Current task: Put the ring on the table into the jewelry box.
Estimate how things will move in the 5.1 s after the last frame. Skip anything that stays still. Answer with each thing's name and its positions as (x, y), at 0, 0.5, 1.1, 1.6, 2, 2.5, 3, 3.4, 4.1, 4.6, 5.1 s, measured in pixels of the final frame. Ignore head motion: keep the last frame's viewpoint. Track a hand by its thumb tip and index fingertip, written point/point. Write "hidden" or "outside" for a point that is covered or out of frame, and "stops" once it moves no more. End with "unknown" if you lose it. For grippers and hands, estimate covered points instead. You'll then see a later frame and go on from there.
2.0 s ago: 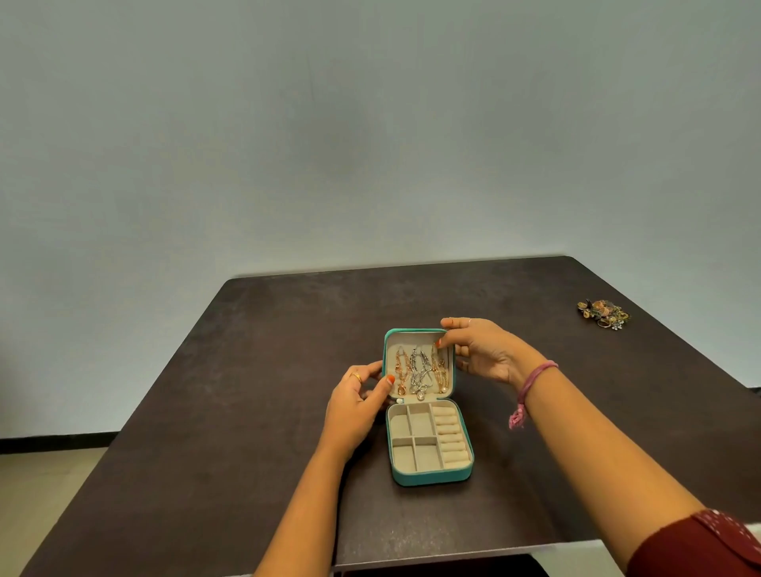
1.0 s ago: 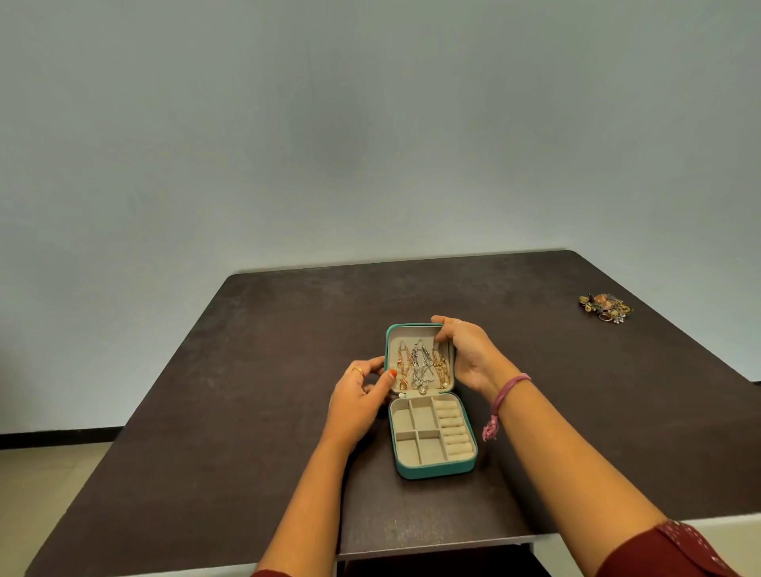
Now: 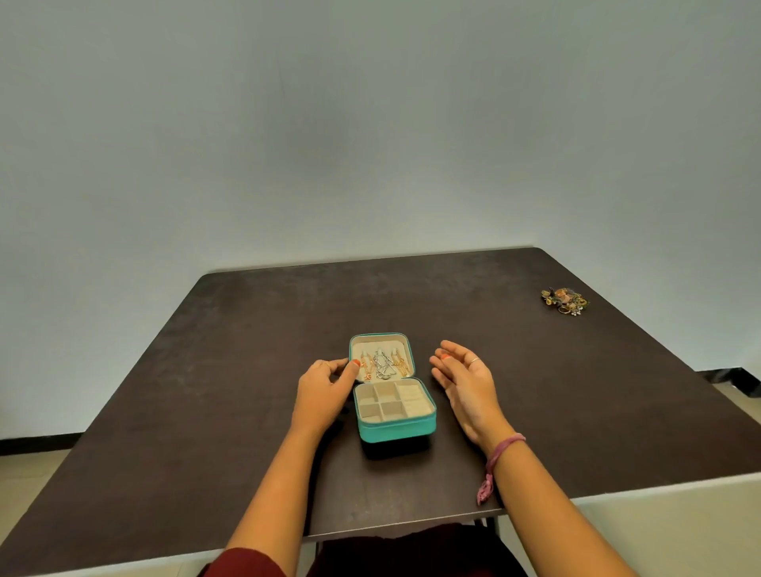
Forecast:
pile of mixed jewelry: (565, 301) (565, 301) (565, 301) (566, 297) (555, 298) (549, 320) (547, 365) (567, 375) (560, 382) stops
left hand: (355, 360)/(351, 359) (408, 307)/(411, 302) (516, 360)/(503, 338) (515, 358)/(504, 335) (510, 357)/(502, 338) (510, 356)/(501, 340) (508, 352)/(508, 339) (523, 367)/(521, 347) (510, 379)/(506, 358) (508, 402)/(493, 375) (495, 426)/(495, 424)
right hand: (442, 357)/(439, 344) (531, 356)/(531, 337) (571, 336)/(607, 306) (552, 302)/(564, 274) (542, 301)/(543, 291) (534, 328)/(531, 314) (525, 377)/(516, 352) (550, 399)/(554, 353) (567, 407)/(576, 370) (569, 409)/(570, 377) (502, 363)/(505, 371)

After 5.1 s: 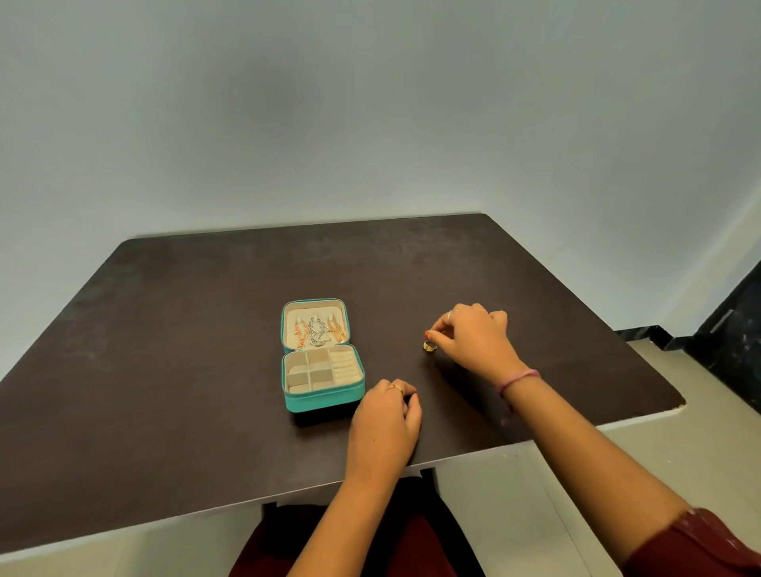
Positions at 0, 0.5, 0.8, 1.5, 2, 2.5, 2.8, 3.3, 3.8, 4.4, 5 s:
gold ring: (429, 345) (401, 338) (384, 334) (371, 332) stops
gold ring: (486, 361) (486, 361) (486, 361) (486, 361) (486, 361) (484, 371) (486, 374) (472, 376) (469, 376) (380, 348) (377, 349)
left hand: (414, 386)/(416, 384) (402, 385)/(407, 385) (404, 385)/(407, 385) (404, 390)/(410, 387) (410, 398)/(414, 395) (414, 390)/(418, 381) (414, 390)/(419, 380) (414, 389)/(419, 380) (414, 393)/(420, 384) (417, 403)/(421, 398) (413, 390)/(420, 379)
right hand: (427, 326)/(431, 333) (417, 343)/(407, 340) (388, 334)/(380, 329) (453, 327)/(448, 323) (496, 370)/(487, 357) (494, 378)/(484, 362) (505, 383)/(484, 371) (493, 387)/(477, 377) (472, 378)/(465, 377) (382, 347)/(378, 346) (491, 330)/(479, 327)

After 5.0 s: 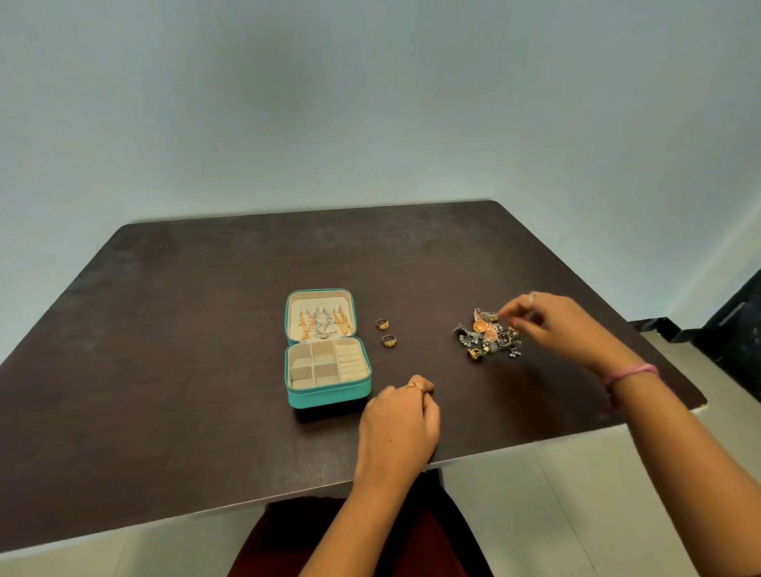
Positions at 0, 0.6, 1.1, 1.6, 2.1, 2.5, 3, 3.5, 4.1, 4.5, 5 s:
gold ring: hidden hidden hidden hidden (514, 329) (478, 340) (398, 354) (394, 363) stops
left hand: (430, 386)/(437, 375) (433, 384)/(438, 373) (434, 384)/(439, 374) (433, 385)/(438, 374) (433, 385)/(437, 374) (445, 392)/(441, 394) (437, 405)/(434, 404) (437, 400)/(436, 395) (438, 392)/(439, 387) stops
right hand: (511, 324)/(498, 321) (502, 344)/(496, 326) (511, 338)/(500, 325) (507, 339)/(499, 325) (514, 331)/(516, 328) (473, 355)/(481, 349) (394, 363)/(396, 353) (394, 366)/(391, 357) (520, 309)/(514, 306) (490, 314)/(488, 306) (504, 301)/(496, 300)

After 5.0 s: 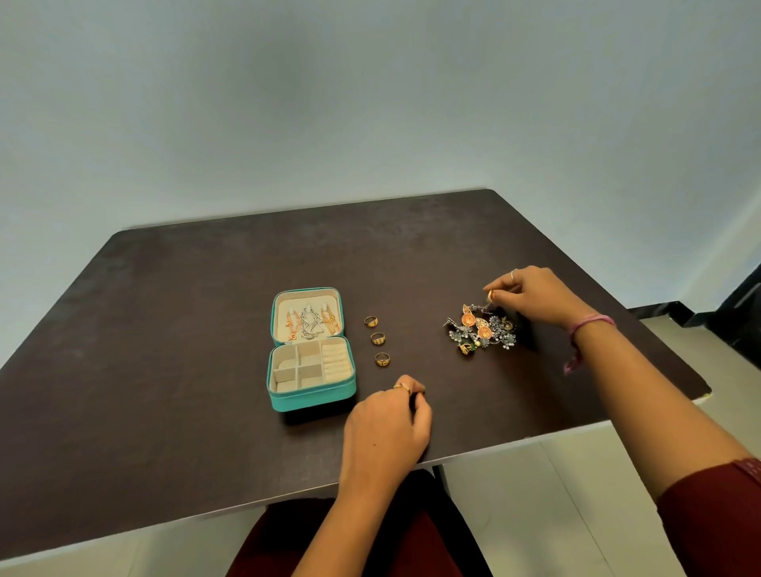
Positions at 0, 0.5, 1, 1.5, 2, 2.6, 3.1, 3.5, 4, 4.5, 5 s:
gold ring: (490, 296) (493, 300) (493, 296) (497, 293) (504, 294) (495, 293) (519, 305) (518, 304) (493, 309) (400, 376) (390, 385)
left hand: (424, 389)/(426, 387) (423, 389)/(425, 385) (448, 363)/(454, 360) (497, 304)/(489, 300) (493, 298)/(495, 300) (483, 280)/(489, 284) (492, 299)/(493, 301) (478, 288)/(481, 291) (450, 352)/(457, 353) (407, 408)/(401, 424) (404, 409)/(402, 424)
right hand: (493, 293)/(485, 292) (493, 301)/(493, 301) (494, 296)/(492, 296) (500, 288)/(495, 286) (508, 289)/(501, 288) (503, 299)/(496, 296) (519, 302)/(514, 302) (518, 301)/(513, 300) (495, 308)/(490, 308) (405, 368)/(401, 371) (431, 320)/(423, 320)

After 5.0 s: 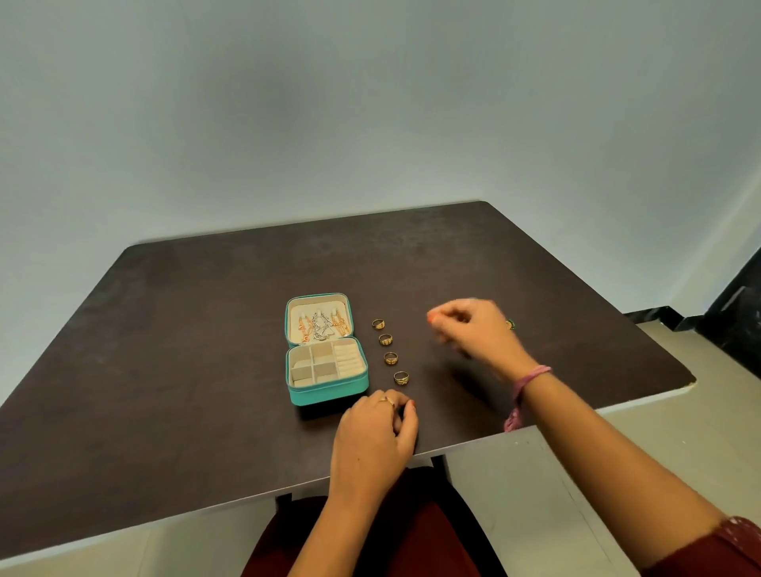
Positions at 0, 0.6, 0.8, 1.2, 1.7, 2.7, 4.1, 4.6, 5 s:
teal jewelry box: (325, 349) (325, 349) (325, 349) (325, 349) (325, 349) (320, 370) stops
gold ring: (401, 378) (401, 378) (401, 378) (401, 378) (398, 376) (351, 364) hidden (339, 382) (339, 382)
left hand: (413, 401)/(412, 415) (410, 396)/(415, 407) (405, 394)/(414, 399) (367, 369)/(372, 371) (331, 371)/(295, 331) (334, 430)/(291, 358) stops
right hand: (435, 319)/(428, 319) (533, 327)/(502, 323) (543, 328)/(511, 313) (503, 310)/(483, 301) (393, 385)/(386, 368) (352, 354)/(346, 356) (330, 377)/(323, 371) (396, 340)/(389, 334) (386, 357)/(383, 354)

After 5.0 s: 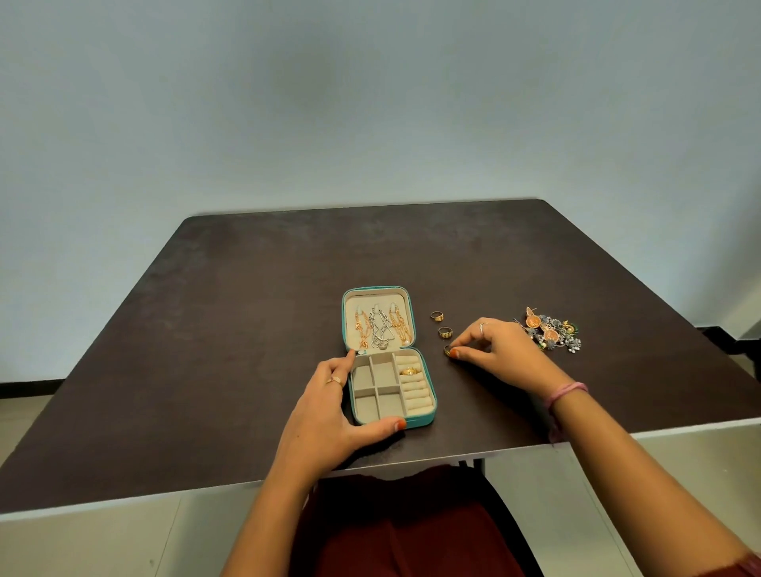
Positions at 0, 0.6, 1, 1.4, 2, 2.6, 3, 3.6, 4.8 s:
gold ring: (445, 333) (445, 333) (445, 333) (445, 333) (445, 333) (445, 333) (432, 344) (419, 386) (416, 397)
gold ring: (451, 352) (423, 367) (414, 375) (410, 381) stops
right hand: (452, 352)/(448, 348) (426, 365)/(421, 373) (417, 373)/(411, 381) (409, 375)/(407, 378) (453, 321)/(452, 323) (453, 332)/(447, 327) (438, 345)/(430, 348) (422, 382)/(414, 386) (436, 343)/(437, 345)

